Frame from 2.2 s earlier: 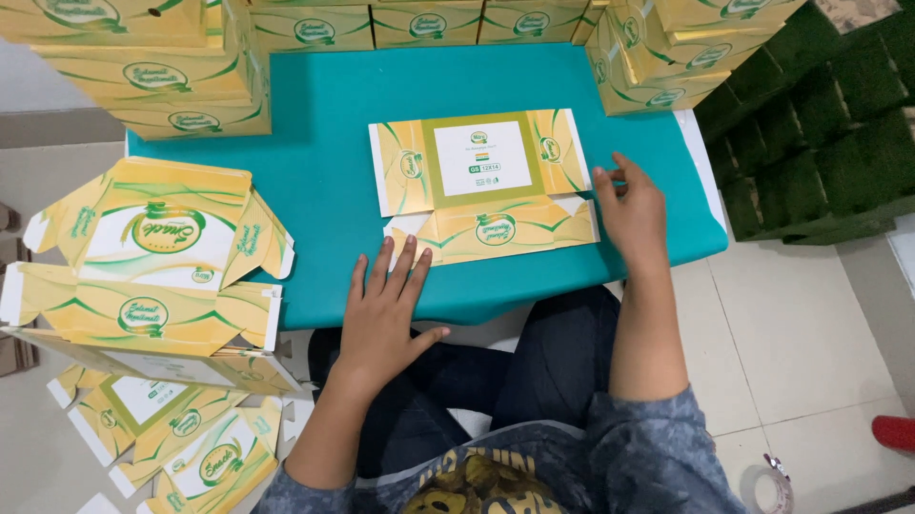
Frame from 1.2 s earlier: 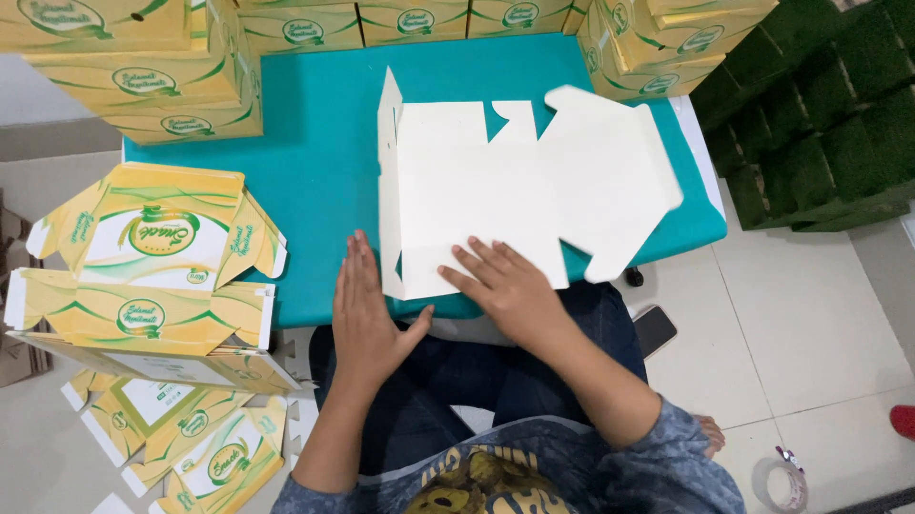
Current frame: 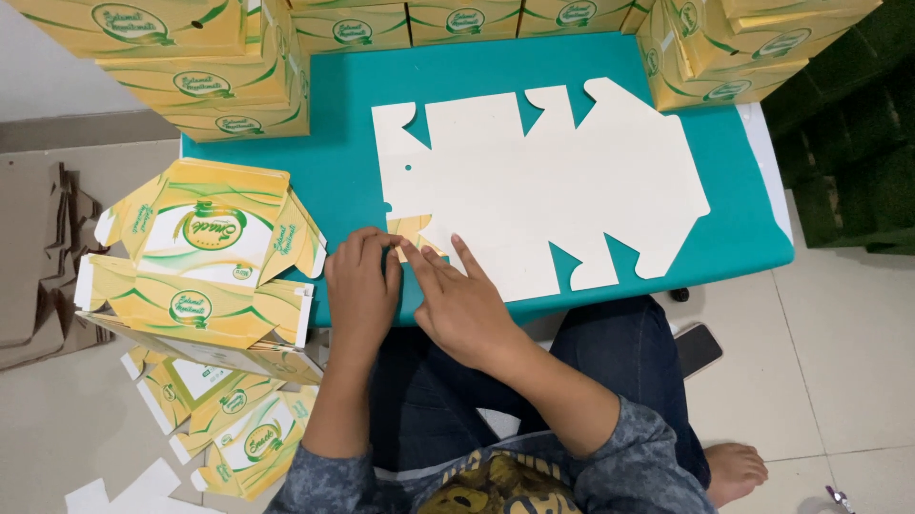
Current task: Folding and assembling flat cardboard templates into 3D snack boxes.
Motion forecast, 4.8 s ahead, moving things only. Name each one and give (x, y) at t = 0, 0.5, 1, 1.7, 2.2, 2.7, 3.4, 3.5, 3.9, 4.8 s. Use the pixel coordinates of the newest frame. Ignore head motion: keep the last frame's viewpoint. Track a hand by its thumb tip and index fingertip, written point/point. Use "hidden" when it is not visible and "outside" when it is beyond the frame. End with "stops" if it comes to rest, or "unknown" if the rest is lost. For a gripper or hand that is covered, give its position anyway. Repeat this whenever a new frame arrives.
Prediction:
left hand: (395, 248)/(398, 244) (392, 251)/(394, 243) (399, 254)/(392, 239) (449, 288)/(452, 246) (473, 283)/(467, 248) (470, 264)/(473, 234) (494, 323)/(486, 243) (493, 323)/(484, 243) (499, 318)/(484, 240) (501, 316)/(485, 241)
right hand: (422, 299)/(405, 245) (441, 306)/(426, 252) (413, 286)/(392, 230) (533, 306)/(534, 248) (549, 272)/(557, 235) (480, 286)/(479, 245) (485, 275)/(495, 240) (484, 278)/(489, 240) (519, 268)/(534, 238) (582, 302)/(591, 248)

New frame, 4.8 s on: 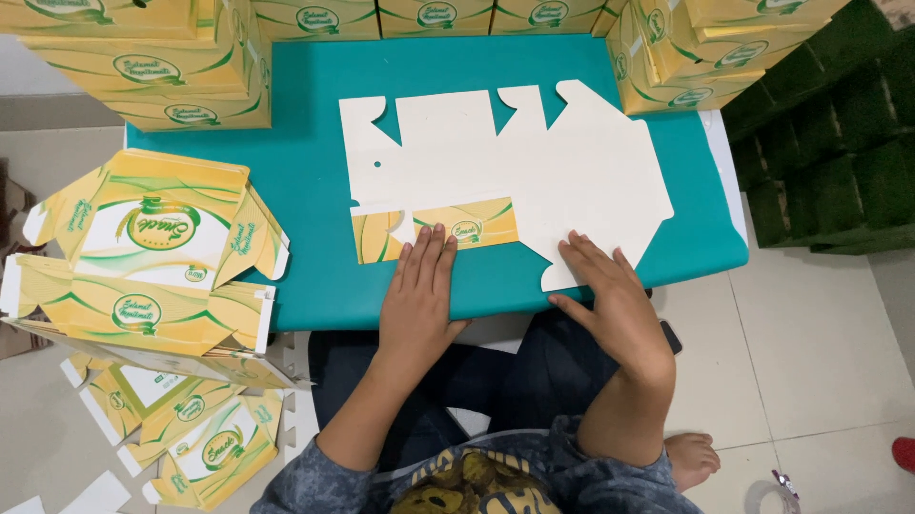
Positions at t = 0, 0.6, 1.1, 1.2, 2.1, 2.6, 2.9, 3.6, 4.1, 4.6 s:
left hand: (471, 316)/(454, 239) (461, 335)/(438, 257) (512, 325)/(502, 240) (519, 314)/(518, 226) (515, 307)/(524, 231) (514, 306)/(524, 231) (519, 312)/(523, 229) (533, 314)/(526, 230) (534, 313)/(525, 228) (552, 319)/(547, 232)
right hand: (552, 301)/(561, 246) (547, 241)/(572, 201) (524, 261)/(523, 225) (523, 263)/(524, 226) (514, 266)/(526, 212) (502, 266)/(520, 217) (508, 269)/(548, 220) (540, 291)/(574, 233) (608, 245)/(640, 210) (578, 243)/(581, 207)

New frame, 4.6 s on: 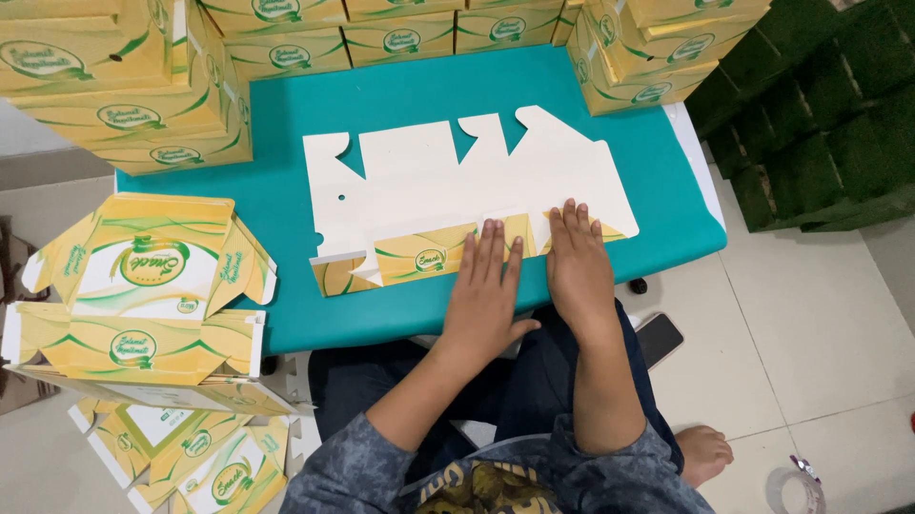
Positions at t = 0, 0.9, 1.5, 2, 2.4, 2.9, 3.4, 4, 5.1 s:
yellow and white cardboard snack box template: (467, 200) (464, 202) (461, 201) (465, 200) (465, 199) (465, 202) (445, 212) (457, 227) (452, 193)
left hand: (536, 322)/(522, 237) (559, 304)/(560, 235) (559, 303)/(559, 234) (562, 302)/(555, 243) (562, 304)/(556, 243) (560, 305)/(560, 239) (523, 347)/(508, 296) (466, 309)/(456, 295) (415, 335)/(428, 330)
right hand: (555, 245)/(554, 210) (590, 263)/(599, 227) (571, 230)/(573, 196) (536, 221)/(530, 184) (544, 219)/(530, 182) (545, 222)/(519, 195) (614, 242)/(596, 210) (512, 344)/(495, 318) (451, 325)/(448, 284)

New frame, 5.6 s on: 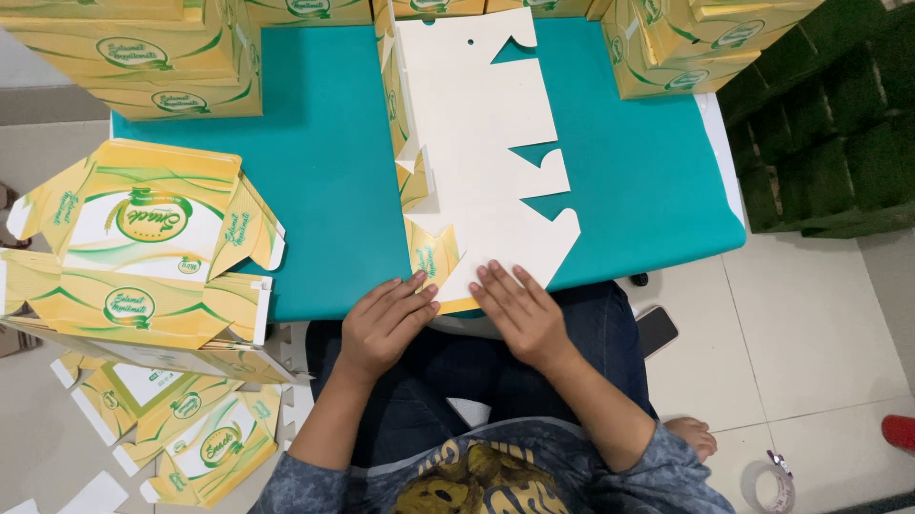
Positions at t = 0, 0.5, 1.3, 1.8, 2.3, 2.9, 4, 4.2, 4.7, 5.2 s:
yellow and white cardboard snack box template: (478, 163) (476, 160) (498, 225) (532, 212) (551, 197) (542, 202) (530, 199) stops
left hand: (436, 306)/(436, 305) (437, 303)/(437, 301) (379, 324)/(380, 314) (341, 220)/(355, 176) (384, 244)/(400, 227) (392, 253)/(388, 246) (387, 254)/(390, 255) (385, 253)/(390, 255) (386, 250)/(403, 257) (398, 255)/(410, 248)
right hand: (485, 299)/(468, 282) (458, 305)/(446, 285) (523, 335)/(511, 324) (426, 274)/(413, 266) (434, 245)/(413, 232) (431, 239)/(417, 186) (427, 281)/(444, 244) (401, 282)/(435, 242) (408, 290)/(422, 247) (415, 302)/(430, 246)

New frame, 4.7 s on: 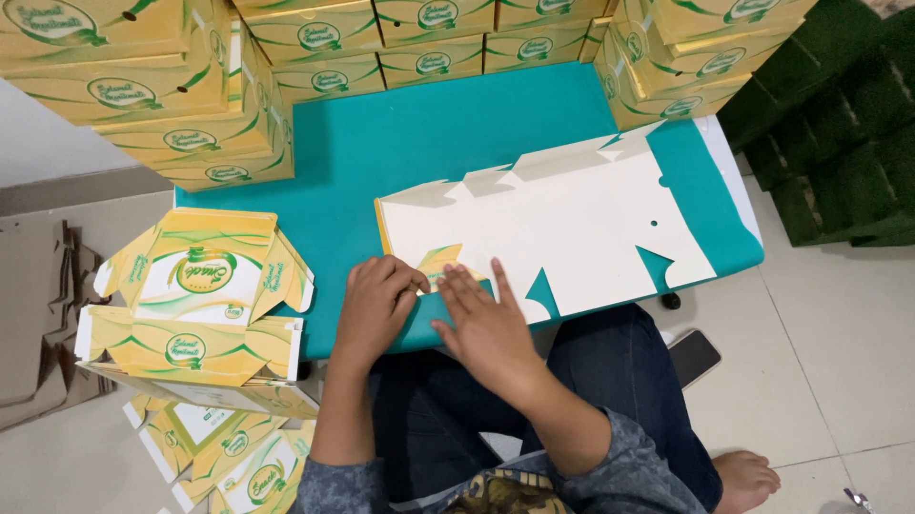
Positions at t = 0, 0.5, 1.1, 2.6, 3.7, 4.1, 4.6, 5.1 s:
yellow and white cardboard snack box template: (538, 228) (537, 229) (534, 228) (531, 225) (530, 224) (494, 232) (467, 229) (467, 228)
left hand: (407, 287)/(422, 292) (419, 290)/(429, 283) (437, 294)/(447, 284) (502, 337)/(494, 258) (512, 342)/(503, 261) (485, 346)/(464, 273) (509, 342)/(472, 265) (499, 343)/(478, 267)
right hand: (430, 323)/(440, 281) (437, 333)/(447, 279) (502, 265)/(502, 241) (511, 294)/(513, 262) (593, 308)/(584, 272) (556, 284)/(549, 275) (512, 255)/(518, 224) (483, 300)/(486, 260)

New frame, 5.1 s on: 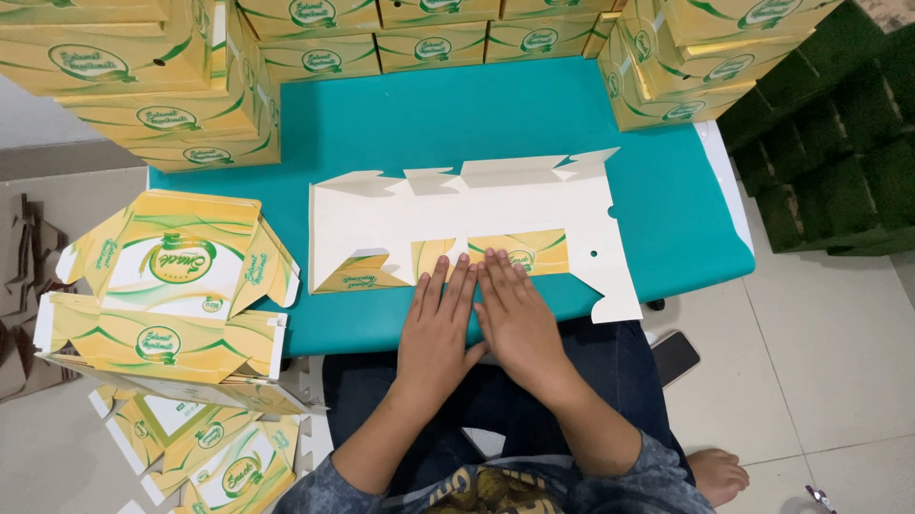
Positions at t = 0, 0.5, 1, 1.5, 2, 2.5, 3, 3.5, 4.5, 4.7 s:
yellow and white cardboard snack box template: (466, 224) (470, 221) (470, 220) (475, 220) (471, 227) (463, 226) (464, 225) (460, 225) (476, 178) (474, 180)
left hand: (494, 343)/(476, 265) (505, 340)/(478, 267) (508, 341)/(481, 266) (521, 343)/(511, 263) (565, 341)/(537, 269) (565, 342)/(564, 259) (576, 269)/(552, 209) (567, 229)/(547, 179) (531, 216)/(547, 202) (530, 217)/(547, 205)
right hand: (480, 299)/(485, 258) (536, 300)/(543, 264) (535, 289)/(555, 260) (522, 310)/(531, 268) (612, 269)/(641, 228) (567, 283)/(578, 245) (588, 270)/(630, 224) (588, 263)/(607, 228) (594, 212)/(592, 197) (590, 213)/(587, 197)

